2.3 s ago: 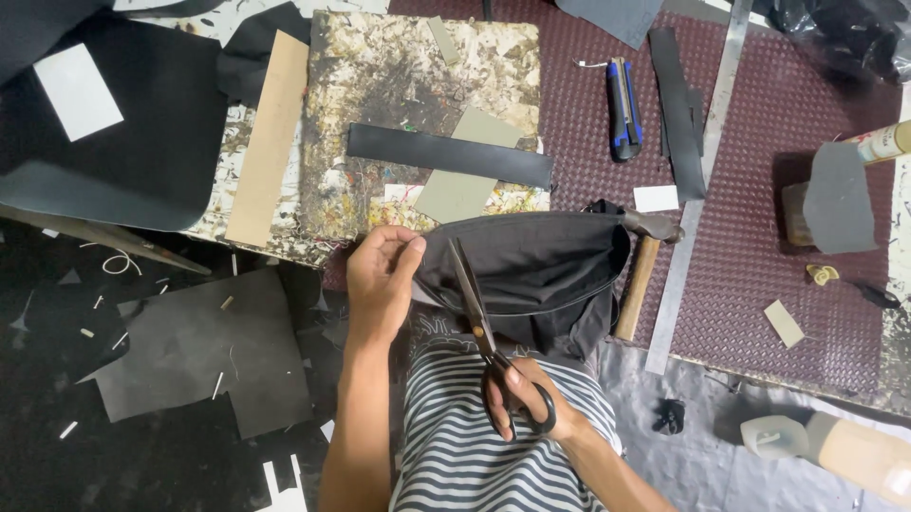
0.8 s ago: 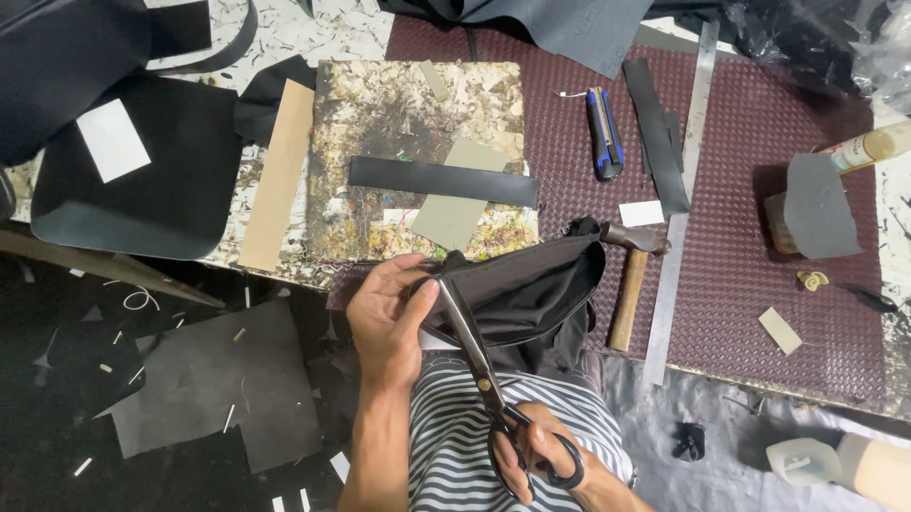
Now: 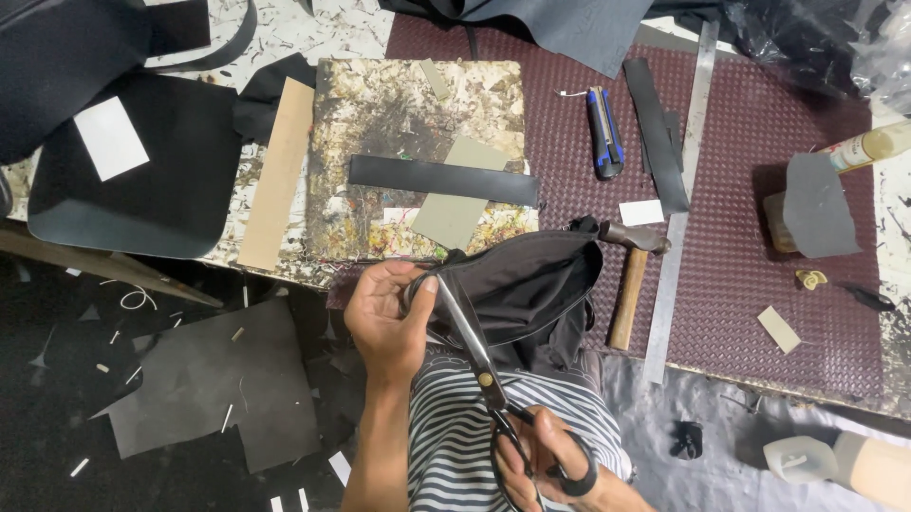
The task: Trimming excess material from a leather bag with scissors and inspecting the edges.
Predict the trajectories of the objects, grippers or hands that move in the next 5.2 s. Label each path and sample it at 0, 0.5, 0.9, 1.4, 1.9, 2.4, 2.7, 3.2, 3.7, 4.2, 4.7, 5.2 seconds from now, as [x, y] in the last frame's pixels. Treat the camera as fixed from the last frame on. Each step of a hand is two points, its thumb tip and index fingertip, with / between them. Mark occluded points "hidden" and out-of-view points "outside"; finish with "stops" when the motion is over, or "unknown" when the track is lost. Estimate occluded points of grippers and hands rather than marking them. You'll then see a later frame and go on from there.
large black-handled scissors: [490, 387] [493, 378] [484, 386] [499, 381] [513, 375] [517, 375] [515, 376] [632, 294] [683, 281] [699, 293] stops
black zippered fabric bag with grey strip: [518, 299] [520, 299] [518, 299] [517, 300] [517, 301] [517, 301] [516, 302] [505, 299] [511, 305] [519, 312] [538, 315] [540, 316]
left hand: [431, 280]/[416, 270] [431, 280]/[418, 263] [427, 284]/[414, 267] [428, 285]/[409, 275] [430, 286]/[426, 281] [429, 287]/[426, 280] [429, 290]/[424, 280] [412, 283]/[406, 275] [422, 304]/[413, 291] [435, 323]/[437, 312] [478, 349]/[478, 343] [477, 351]/[481, 350]
right hand: [542, 409]/[515, 469] [527, 423]/[503, 456] [521, 429]/[503, 463] [540, 430]/[542, 468] [554, 427]/[556, 454] [553, 421]/[566, 442] [561, 421]/[562, 451] [611, 323]/[610, 357] [662, 307]/[680, 329] [596, 329]/[599, 317] [494, 346]/[490, 338] [498, 356]/[492, 353]

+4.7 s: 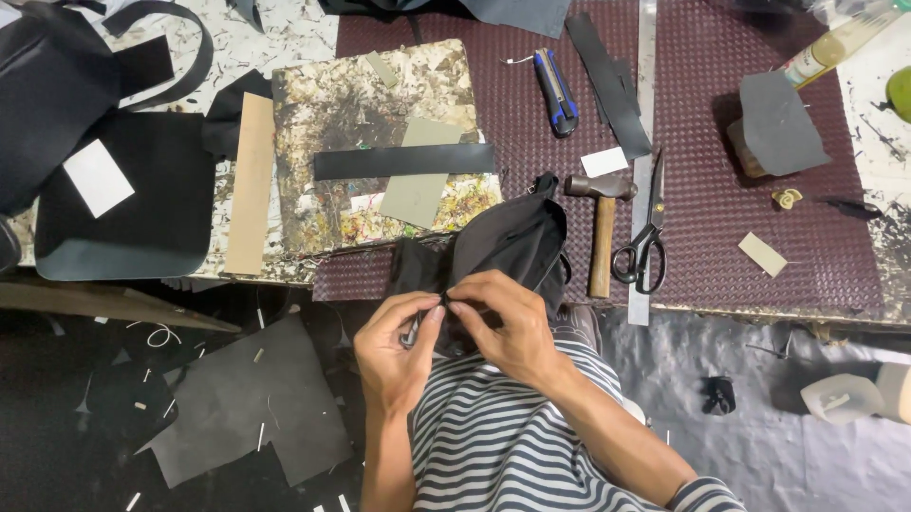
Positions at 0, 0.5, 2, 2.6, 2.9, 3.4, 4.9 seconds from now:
left hand: [442, 308]/[440, 303] [440, 310]/[444, 309] [454, 316]/[455, 320] [429, 277]/[428, 284] [427, 283]/[423, 297] [426, 293]/[425, 309] [451, 305]/[454, 321]
right hand: [452, 301]/[447, 293] [453, 307]/[449, 306] [465, 317]/[466, 337] [441, 271]/[445, 289] [437, 280]/[448, 297] [439, 287]/[444, 308] [465, 303]/[463, 320]

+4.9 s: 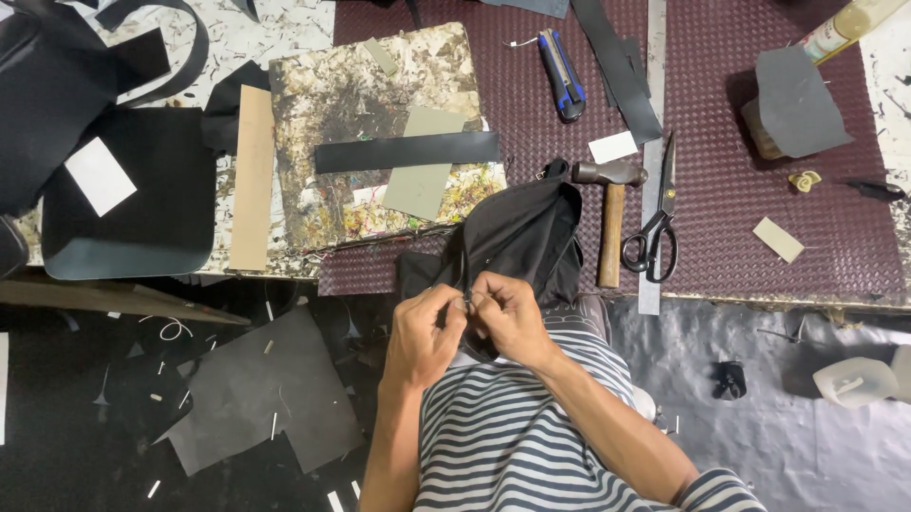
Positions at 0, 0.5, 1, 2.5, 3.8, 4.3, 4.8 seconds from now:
black zippered fabric bag with grey strip: [505, 253] [506, 253] [506, 253] [495, 308] [489, 320] [472, 315] [420, 229]
left hand: [458, 300]/[462, 317] [460, 300]/[464, 319] [465, 298]/[461, 321] [496, 318]/[492, 300] [495, 313]/[488, 313] [491, 240]/[487, 216] [494, 289]/[468, 274]
right hand: [472, 296]/[471, 314] [470, 294]/[475, 316] [468, 295]/[473, 319] [517, 304]/[525, 324] [516, 304]/[509, 310] [508, 244]/[502, 240] [514, 275]/[499, 284]

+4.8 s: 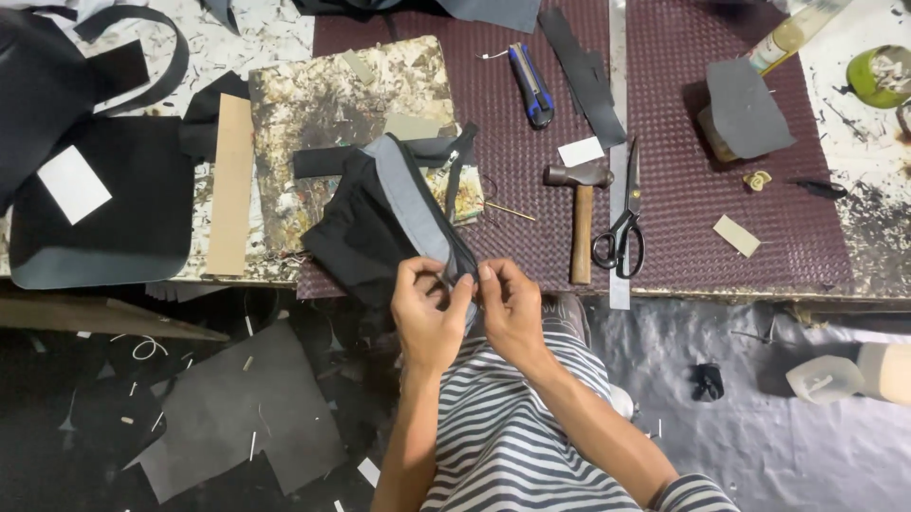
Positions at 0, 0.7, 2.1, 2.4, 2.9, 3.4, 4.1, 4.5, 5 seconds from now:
left hand: [469, 281]/[443, 268] [471, 279]/[444, 264] [456, 285]/[429, 269] [451, 282]/[423, 268] [455, 284]/[433, 274] [461, 284]/[435, 279] [462, 284]/[438, 276] [466, 281]/[443, 279] [459, 281]/[432, 278]
right hand: [487, 268]/[474, 277] [477, 276]/[476, 275] [471, 289]/[471, 291] [473, 284]/[482, 267] [470, 277]/[480, 262] [472, 287]/[475, 258] [474, 285]/[480, 267] [481, 277]/[481, 278] [473, 281]/[471, 287]

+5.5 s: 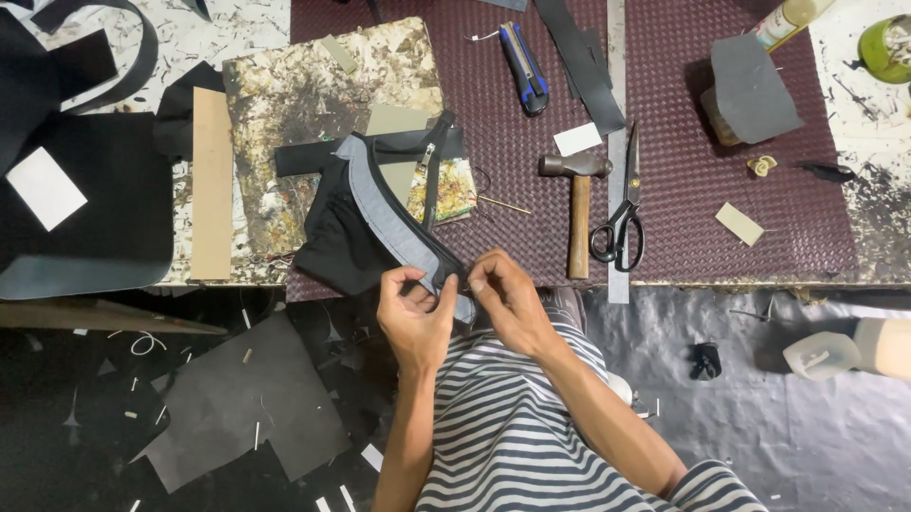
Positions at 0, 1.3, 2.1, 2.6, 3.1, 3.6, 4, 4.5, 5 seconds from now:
black zippered fabric bag with grey strip: [376, 222] [375, 221] [376, 224] [374, 224] [371, 230] [385, 241] [382, 241] [397, 252] [400, 252]
left hand: [451, 281]/[422, 277] [450, 280]/[426, 279] [452, 286]/[432, 287] [442, 295]/[425, 301] [424, 321]/[408, 304] [429, 320]/[415, 307] [408, 329]/[394, 319] [407, 300]/[397, 274] [423, 291]/[392, 262]
right hand: [476, 279]/[475, 285] [467, 290]/[467, 272] [465, 294]/[461, 296] [468, 287]/[459, 287] [449, 310]/[422, 313] [456, 335]/[447, 341] [438, 308]/[411, 293] [477, 300]/[447, 292] [426, 315]/[410, 314]

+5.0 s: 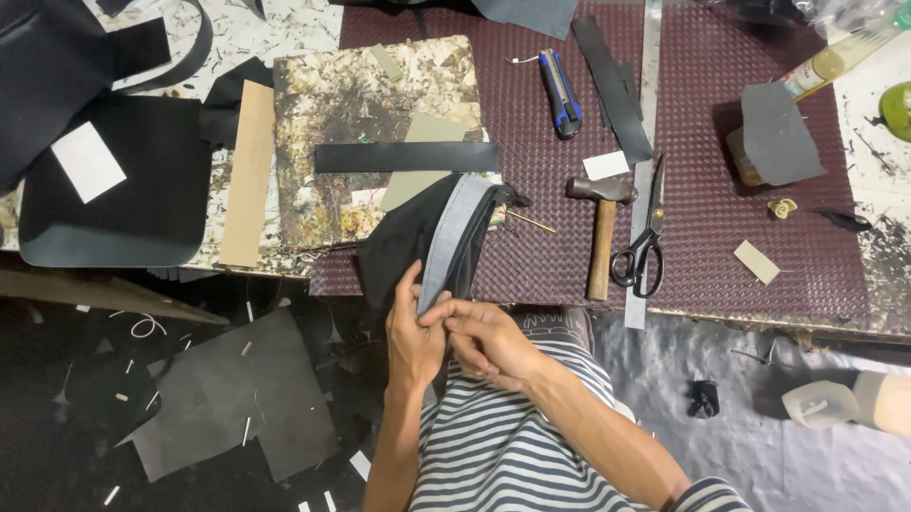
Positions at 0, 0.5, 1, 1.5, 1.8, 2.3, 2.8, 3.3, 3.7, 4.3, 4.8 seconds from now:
black zippered fabric bag with grey strip: [427, 256] [425, 279] [438, 288] [422, 311] [430, 316] [423, 340] [435, 322] [437, 302] [438, 300] [460, 277] [464, 261]
left hand: [445, 297]/[417, 266] [437, 317]/[421, 298] [435, 293]/[429, 269] [397, 312]/[406, 298] [420, 310]/[420, 306] [392, 316]/[407, 345] [419, 312]/[427, 348] [437, 313]/[422, 302] [460, 310]/[449, 293] [437, 188]/[421, 167] [446, 210]/[414, 189]
right hand: [447, 320]/[431, 317] [506, 256]/[473, 248] [503, 296]/[478, 291] [546, 272]/[524, 276] [543, 274]/[510, 258] [548, 269]/[533, 256] [464, 322]/[462, 304] [479, 313]/[478, 311] [466, 307]/[465, 298] [456, 182]/[445, 181] [493, 223]/[495, 213]

